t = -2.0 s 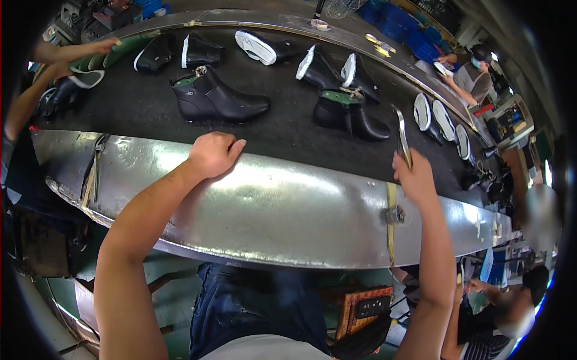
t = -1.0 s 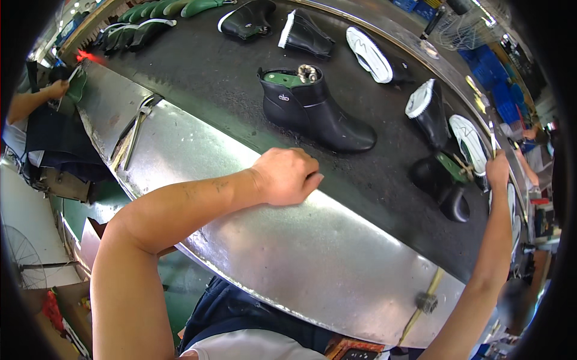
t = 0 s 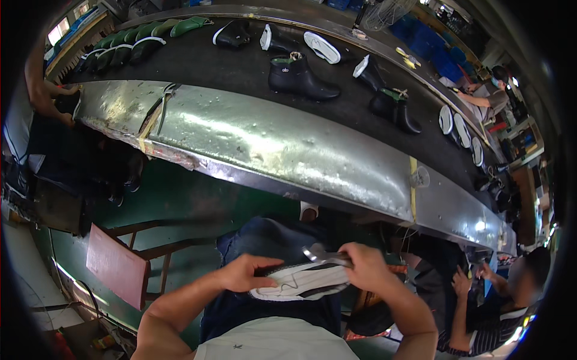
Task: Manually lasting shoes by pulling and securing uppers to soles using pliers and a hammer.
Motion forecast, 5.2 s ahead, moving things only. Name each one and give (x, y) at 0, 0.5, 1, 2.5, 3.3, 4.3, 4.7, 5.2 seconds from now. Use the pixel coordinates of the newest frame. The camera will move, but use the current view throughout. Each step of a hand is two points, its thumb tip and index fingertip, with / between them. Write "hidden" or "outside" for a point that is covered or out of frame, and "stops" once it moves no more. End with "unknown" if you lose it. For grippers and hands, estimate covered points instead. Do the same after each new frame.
metal lasting pliers: (326, 256) (350, 279) (297, 289) (273, 272) (298, 292) (316, 291) (301, 288) (311, 281)
black ankle boot with white insole: (300, 280) (292, 280) (259, 279) (250, 276) (283, 278) (305, 278) (297, 273) (300, 272)
left hand: (275, 286)/(281, 262) (322, 278)/(318, 253) (263, 258)/(266, 235) (245, 252)/(249, 231) (269, 275)/(277, 259) (296, 296)/(283, 265) (276, 258)/(282, 261) (288, 266)/(287, 255)
right hand: (344, 264)/(344, 249) (335, 297)/(338, 289) (298, 310)/(295, 297) (273, 290)/(275, 283) (289, 286)/(291, 277) (325, 309)/(329, 300) (303, 303)/(307, 293) (318, 298)/(322, 285)

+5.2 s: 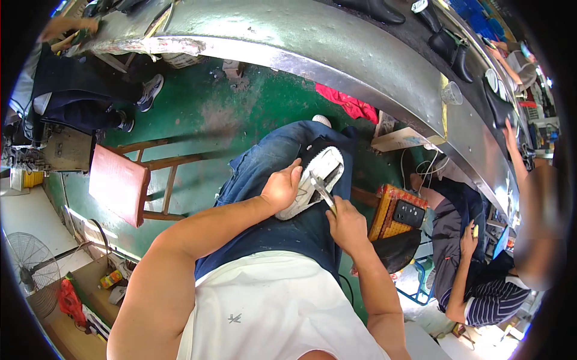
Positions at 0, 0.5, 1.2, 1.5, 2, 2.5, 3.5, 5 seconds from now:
metal lasting pliers: (324, 193) (342, 174) (341, 198) (354, 211) (343, 213) (348, 204) (350, 190) (346, 208)
black ankle boot with white insole: (312, 178) (311, 183) (315, 175) (319, 160) (326, 185) (328, 185) (328, 184) (321, 180)
left hand: (299, 170)/(299, 159) (309, 189)/(321, 168) (290, 209)/(292, 166) (311, 168)/(310, 133) (317, 159)/(321, 162) (315, 169)/(317, 165) (327, 188)/(319, 152) (329, 185)/(321, 152)
right hand: (330, 215)/(336, 199) (335, 201)/(339, 199) (340, 211)/(333, 214) (349, 220)/(341, 218) (341, 240)/(342, 227) (353, 227)/(354, 206) (358, 205)/(362, 188) (345, 228)/(349, 232)

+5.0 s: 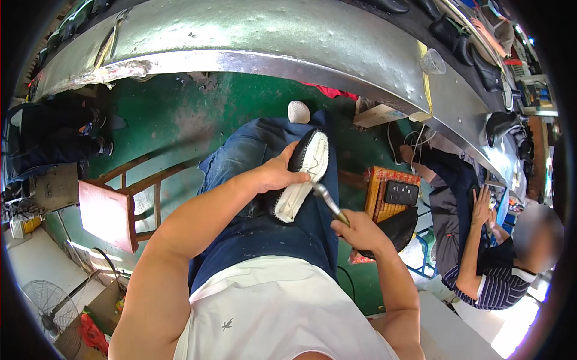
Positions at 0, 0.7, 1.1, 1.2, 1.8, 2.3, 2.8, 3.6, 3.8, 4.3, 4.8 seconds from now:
metal lasting pliers: (330, 202) (305, 212) (314, 221) (317, 221) (333, 199) (334, 203) (303, 218) stops
black ankle boot with white insole: (300, 175) (302, 175) (306, 180) (306, 181) (300, 174) (295, 168) (297, 102) (292, 27) outside outside outside
left hand: (309, 180)/(296, 144) (305, 178)/(295, 144) (297, 199)/(285, 157) (293, 204)/(283, 161) (290, 150)/(288, 140) (311, 147)/(293, 137) (265, 67)/(310, 75) (251, 3)/(296, 14) outside outside outside
right hand: (332, 223)/(337, 225) (315, 228)/(322, 218) (321, 235)/(327, 237) (328, 236)/(331, 243) (336, 205)/(324, 212) (337, 204)/(325, 212) (312, 230)/(323, 220) (356, 140)/(364, 118) (365, 86)/(375, 70) (357, 74)/(377, 55) (357, 81)/(377, 57)

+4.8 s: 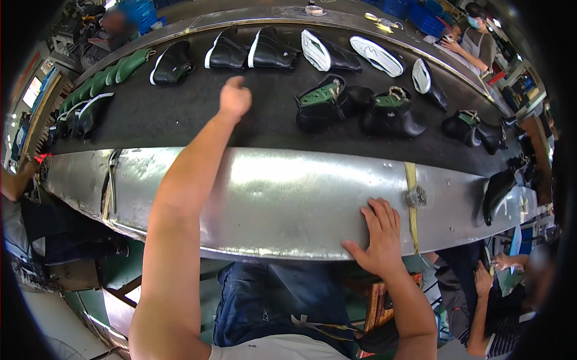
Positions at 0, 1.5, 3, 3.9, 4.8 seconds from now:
metal lasting pliers: (317, 326) (317, 326) (266, 332) (279, 331) (297, 318)
black ankle boot with white insole: (226, 50) (184, 183) (230, 343) (240, 337) (264, 324)
left hand: (245, 90)/(241, 78) (180, 199)/(172, 157) (230, 321)/(226, 296) (241, 316)/(238, 293) (250, 335)/(246, 302)
right hand: (346, 243)/(365, 211) (314, 292)/(325, 279) (260, 354)/(260, 348) (278, 355)/(284, 350) (281, 330)/(280, 323)

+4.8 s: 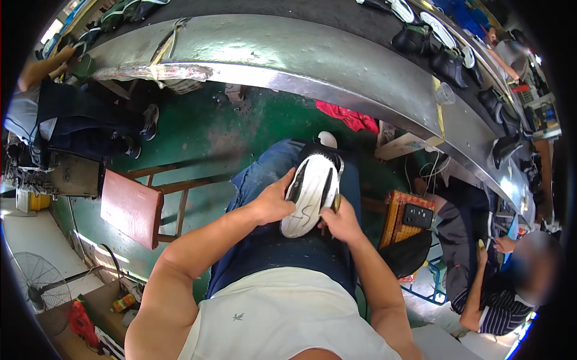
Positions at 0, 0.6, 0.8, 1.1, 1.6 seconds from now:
metal lasting pliers: (335, 205) (340, 225) (335, 219) (332, 212) (327, 209)
black ankle boot with white insole: (313, 191) (333, 202) (329, 202) (323, 198) (321, 193)
left hand: (291, 208)/(291, 172) (312, 225)/(310, 187) (308, 213)/(307, 189) (299, 190)/(305, 186) (298, 184)/(301, 184)
right hand: (323, 209)/(321, 203) (349, 244)/(351, 226) (346, 238)/(351, 230) (344, 231)/(350, 226) (334, 222)/(340, 218)

